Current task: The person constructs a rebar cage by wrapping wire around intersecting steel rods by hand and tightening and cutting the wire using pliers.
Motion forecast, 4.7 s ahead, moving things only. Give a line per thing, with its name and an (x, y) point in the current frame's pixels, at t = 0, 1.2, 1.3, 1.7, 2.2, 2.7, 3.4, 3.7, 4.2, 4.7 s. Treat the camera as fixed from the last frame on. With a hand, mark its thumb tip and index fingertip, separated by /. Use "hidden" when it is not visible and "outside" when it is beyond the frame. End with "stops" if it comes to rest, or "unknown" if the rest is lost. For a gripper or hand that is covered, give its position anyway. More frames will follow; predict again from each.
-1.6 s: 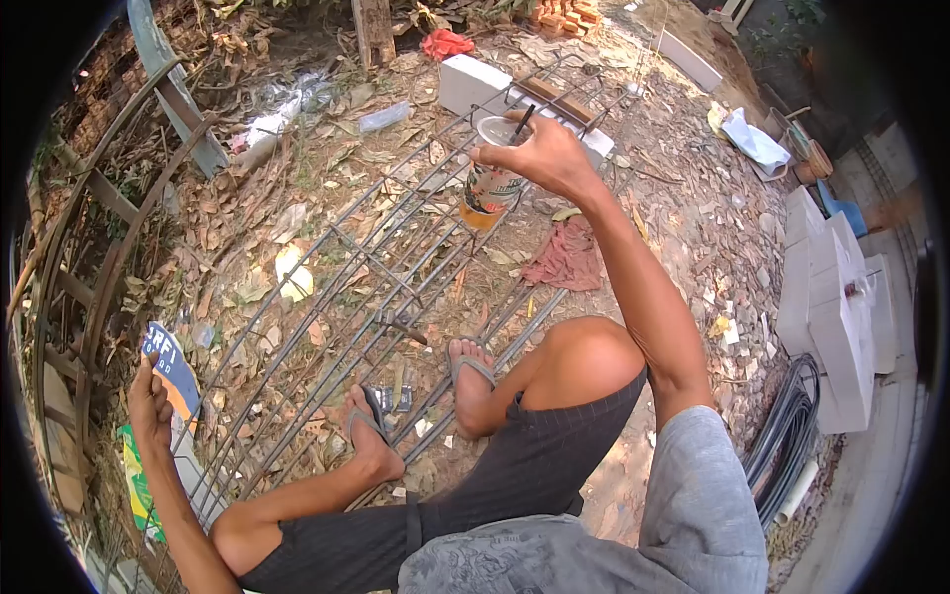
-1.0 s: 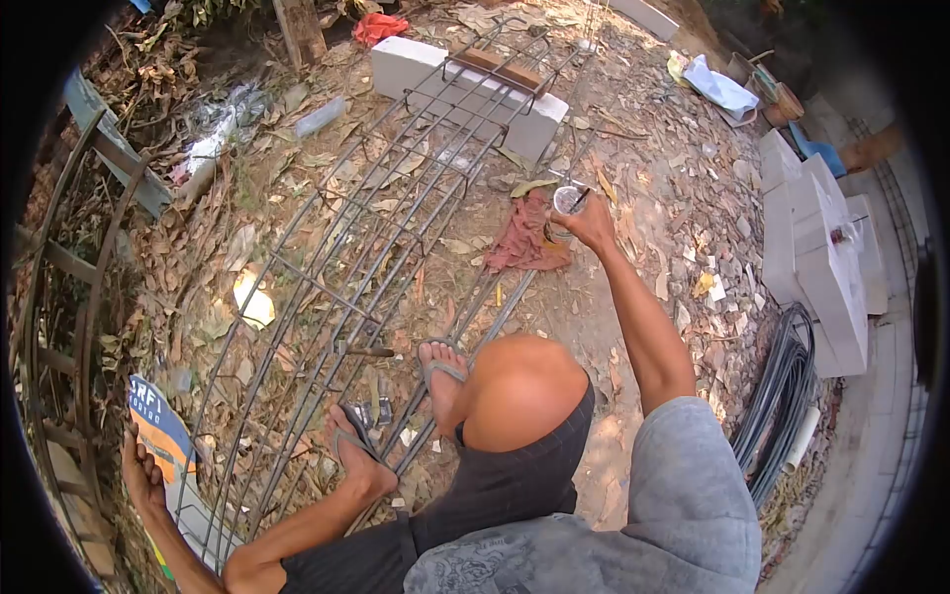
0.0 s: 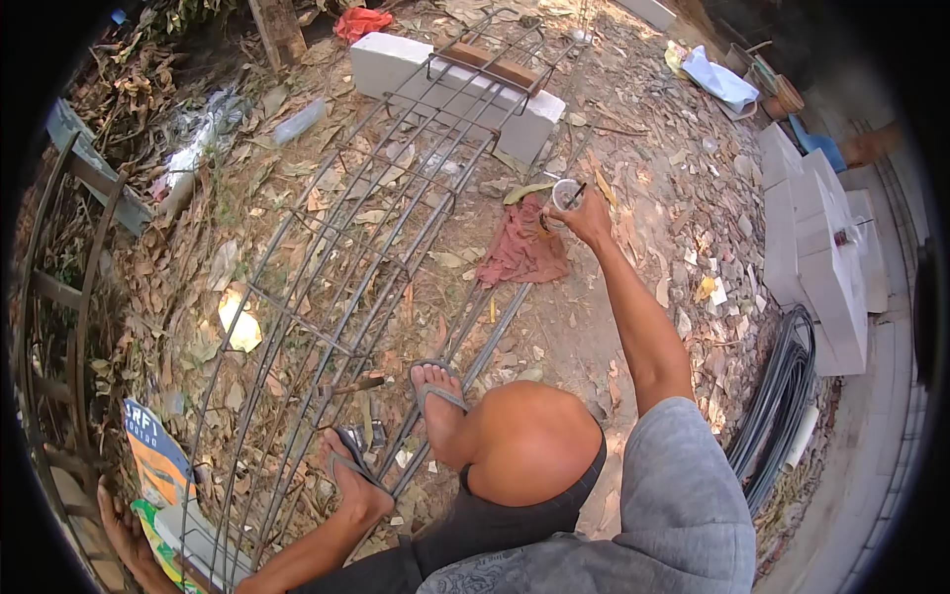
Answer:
clear plastic drink cup with straw: (566, 196) (585, 205) (579, 197) hidden hidden hidden hidden hidden hidden hidden
left hand: (97, 486)/(100, 476) (133, 523)/(140, 515) (131, 523)/(137, 515) (116, 508)/(117, 495) outside/(202, 590) (228, 576)/(221, 562) (200, 553)/(200, 544) (203, 540)/(199, 533) (179, 523)/(177, 520) outside
right hand: (546, 212)/(580, 191) (565, 207)/(598, 194) (566, 202)/(600, 187) (537, 184)/(583, 123) (256, 544)/(221, 507) (259, 584)/(223, 572) (202, 452)/(188, 441) (210, 569)/(193, 566) (183, 528)/(166, 508) (185, 493)/(166, 464)

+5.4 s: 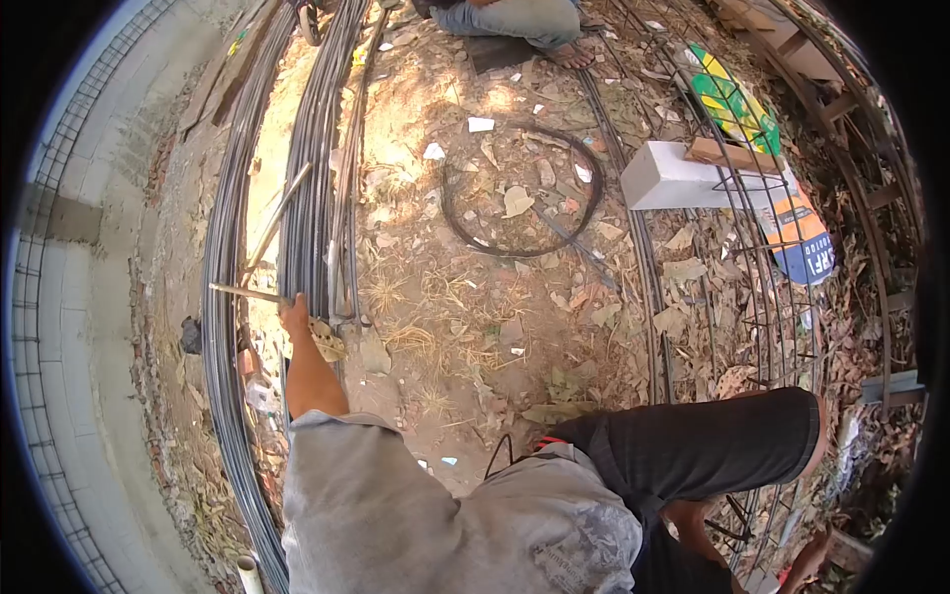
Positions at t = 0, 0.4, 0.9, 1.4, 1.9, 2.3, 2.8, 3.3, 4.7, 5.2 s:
left hand: (300, 290)/(284, 296) (313, 293)/(298, 292) (616, 259)/(593, 222) (840, 513)/(843, 501) (793, 497)/(791, 496) (838, 506)/(835, 496) (835, 455)/(834, 441) (824, 415)/(823, 410) (808, 422)/(802, 413) (807, 412)/(801, 406)
right hand: (821, 535)/(830, 525) (808, 558)/(815, 549) (798, 562)/(807, 552) (809, 549)/(823, 527) (800, 531)/(812, 514) (828, 529)/(835, 517) (820, 558)/(825, 551) (817, 546)/(822, 538) (755, 463)/(752, 466) (755, 460)/(750, 467)

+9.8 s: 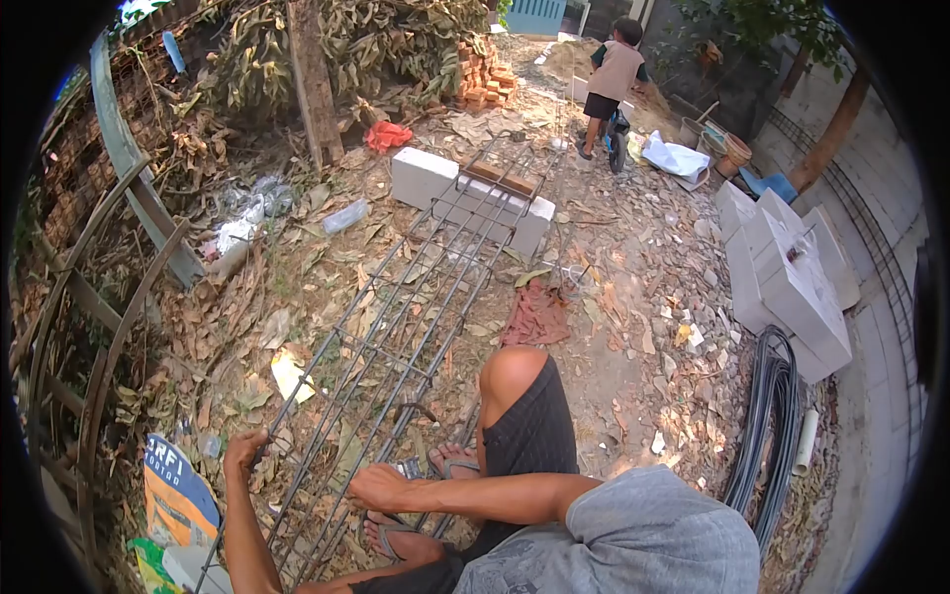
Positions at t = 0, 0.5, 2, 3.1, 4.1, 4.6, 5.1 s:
right hand: (355, 505)/(365, 494) (353, 506)/(362, 495) (356, 504)/(361, 497) (355, 501)/(367, 494) (250, 387)/(253, 389) (261, 431)/(261, 420) (260, 425)/(257, 416)

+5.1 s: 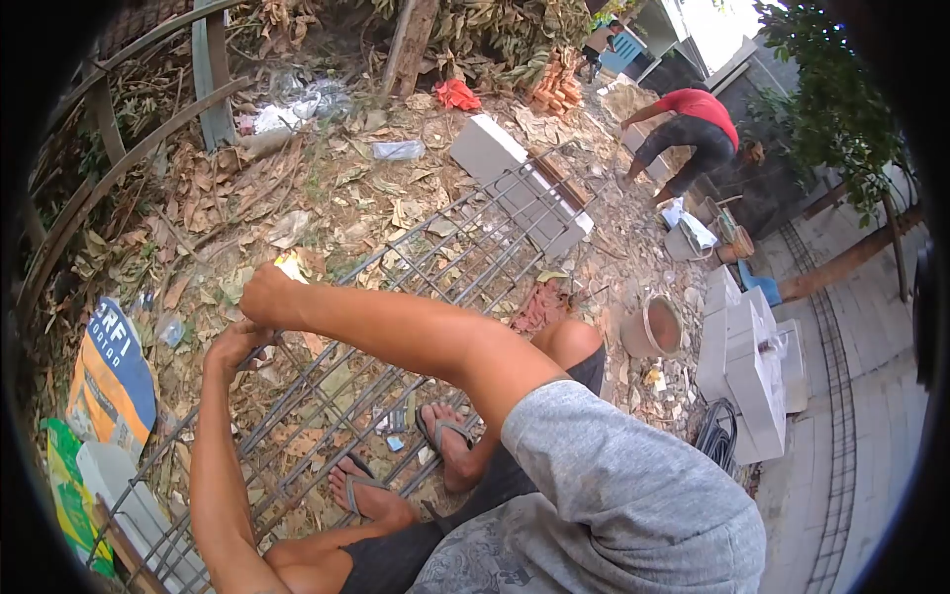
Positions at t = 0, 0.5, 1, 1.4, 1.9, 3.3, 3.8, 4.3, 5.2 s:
clear plastic drink cup with straw: (580, 293) (580, 293) (580, 293) (580, 293) (580, 293) (580, 293) (580, 293) (587, 290) (542, 291)
left hand: (271, 333)/(270, 335) (274, 334)/(279, 332) (274, 336)/(277, 332) (274, 334)/(276, 333) (273, 335)/(274, 335) (228, 343)/(218, 347) (274, 326)/(261, 344) (267, 332)/(255, 351) (259, 332)/(259, 346)
right hand: (264, 322)/(263, 311) (265, 330)/(273, 317) (261, 332)/(271, 320) (246, 342)/(271, 319) (262, 326)/(267, 322) (246, 339)/(242, 326) (578, 112)/(590, 102) (579, 288)/(610, 289) (565, 294)/(580, 289)

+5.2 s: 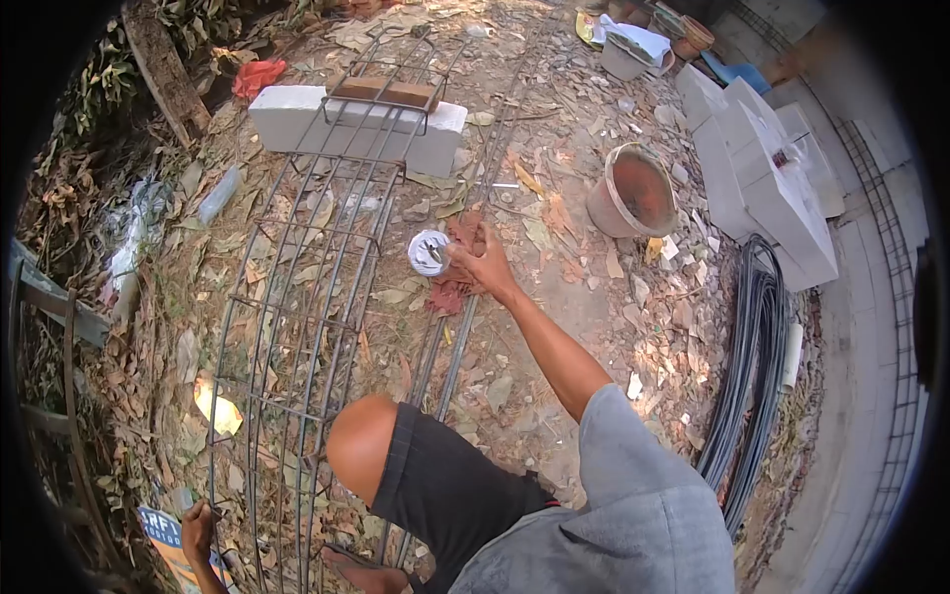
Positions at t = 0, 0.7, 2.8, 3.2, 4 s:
reddish cement-stained bucket: (632, 193) (632, 188) hidden hidden (617, 139)
right hand: (452, 250)/(483, 217) (657, 220)/(646, 226) unknown

